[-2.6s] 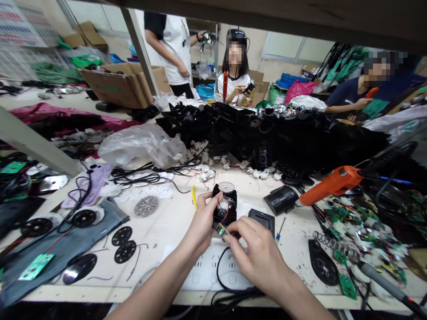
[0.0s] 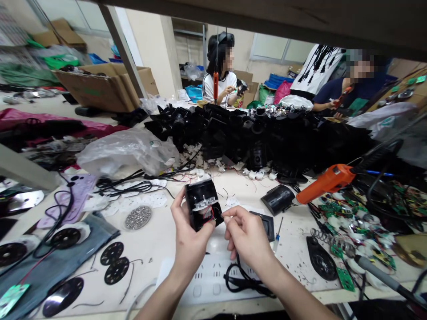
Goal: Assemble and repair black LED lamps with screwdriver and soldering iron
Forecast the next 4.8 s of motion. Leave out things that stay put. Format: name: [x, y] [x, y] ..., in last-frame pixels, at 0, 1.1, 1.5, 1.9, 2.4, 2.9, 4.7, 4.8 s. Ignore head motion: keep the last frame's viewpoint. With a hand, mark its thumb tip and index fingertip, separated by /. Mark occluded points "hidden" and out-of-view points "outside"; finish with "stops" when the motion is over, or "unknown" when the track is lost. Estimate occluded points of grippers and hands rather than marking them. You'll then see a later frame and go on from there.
black LED lamp body with power cord: [204, 204] [206, 203] [208, 206] [220, 212] [219, 211] [223, 213] [220, 216] [223, 218]
left hand: [214, 217]/[185, 189] [221, 212]/[201, 191] [225, 218]/[210, 199] [233, 232]/[219, 201] [233, 233]/[219, 200] [230, 221]/[219, 200] [225, 224]/[220, 211] [225, 225]/[219, 207]
right hand: [222, 218]/[221, 219] [220, 228]/[219, 222] [216, 241]/[216, 233] [241, 211]/[233, 212] [231, 222]/[227, 227] [247, 226]/[232, 216] [270, 209]/[281, 188] [271, 208]/[280, 188]

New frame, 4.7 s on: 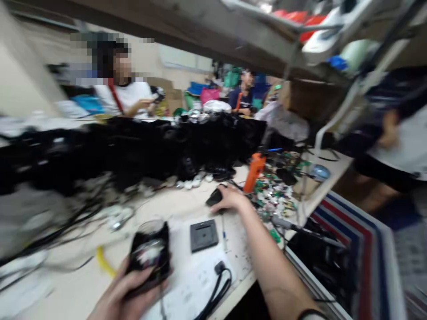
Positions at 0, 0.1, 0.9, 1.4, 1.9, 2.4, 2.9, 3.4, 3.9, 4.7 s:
black LED lamp body with power cord: [149, 256] [152, 256] [150, 260] [153, 266] [155, 261] [156, 255] [158, 255] [160, 252] [165, 254] [166, 252]
black curved lamp cover: [215, 197] [215, 197] [166, 220] [156, 237] [156, 237] [159, 235] [162, 234] [164, 232] [167, 238] [166, 243]
left hand: [155, 262]/[151, 248] [151, 266]/[147, 245] [134, 249]/[160, 242] [135, 241]/[166, 228] [134, 237]/[166, 225] [137, 232]/[167, 221] [141, 229]/[169, 220] [148, 220]/[169, 218] [158, 226]/[167, 226] [172, 253]/[161, 228]
right hand: [211, 212]/[217, 187] [212, 210]/[217, 187] [166, 248]/[156, 205] [159, 263]/[146, 220] [156, 264]/[143, 221] [157, 265]/[146, 222] [160, 261]/[149, 220] [158, 256]/[151, 218] [152, 235]/[151, 223] [166, 228]/[176, 211]

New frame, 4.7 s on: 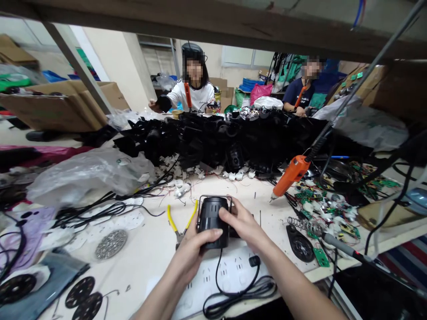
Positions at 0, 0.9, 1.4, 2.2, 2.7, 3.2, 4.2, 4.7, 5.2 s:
black LED lamp body with power cord: [213, 227] [207, 218] [204, 213] [204, 214] [218, 245] [206, 254] outside outside outside
black curved lamp cover: [213, 220] [206, 213] [202, 209] [204, 210] [217, 241] [205, 249] outside stops
left hand: [220, 229]/[210, 206] [206, 216]/[208, 213] [203, 207]/[207, 206] [206, 209]/[204, 210] [215, 239]/[217, 236] [209, 244]/[200, 225] outside/[320, 319] outside/[314, 319] outside
right hand: [217, 207]/[222, 196] [215, 229]/[225, 243] [219, 219]/[225, 238] [223, 228]/[227, 241] [274, 265]/[263, 260] [262, 277]/[267, 276] unknown

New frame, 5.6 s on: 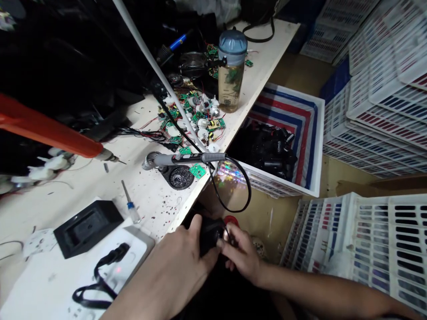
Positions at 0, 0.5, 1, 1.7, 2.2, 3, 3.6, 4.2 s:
black LED lamp body with power cord: [211, 237] [208, 241] [206, 242] [201, 251] hidden outside outside outside
black curved lamp cover: [210, 234] [206, 238] [205, 238] [200, 248] hidden outside outside outside
left hand: [213, 244]/[204, 227] [211, 241]/[203, 221] [210, 245]/[204, 223] [205, 261]/[196, 223] unknown
right hand: [213, 244]/[224, 246] [207, 238]/[218, 245] [206, 239]/[219, 246] [204, 246]/[220, 251] unknown

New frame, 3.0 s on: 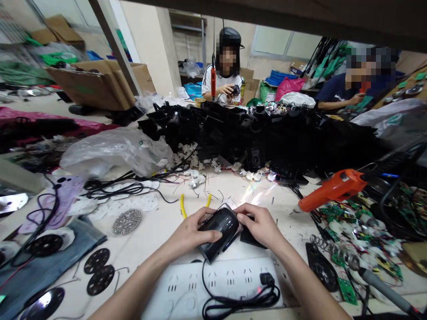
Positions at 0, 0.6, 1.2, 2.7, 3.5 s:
orange electric screwdriver: [332, 189] [332, 189] [290, 197] [293, 235] [269, 194]
left hand: [219, 233]/[218, 216] [222, 225]/[227, 208] [226, 235]/[228, 213] [225, 242]/[220, 209] [225, 245]/[221, 211]
right hand: [239, 215]/[232, 214] [319, 207]/[355, 201] [294, 208]/[274, 176] [266, 230]/[241, 228] [300, 196]/[234, 192]

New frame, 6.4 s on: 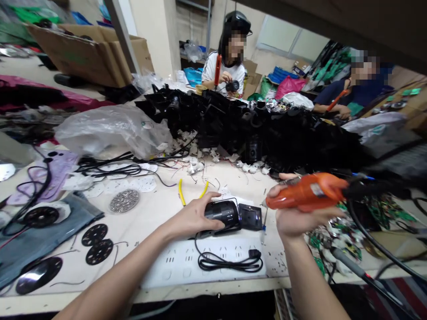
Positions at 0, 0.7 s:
orange electric screwdriver: [307, 193] [323, 177]
right hand: [351, 212]/[284, 181] [263, 257]/[249, 248]

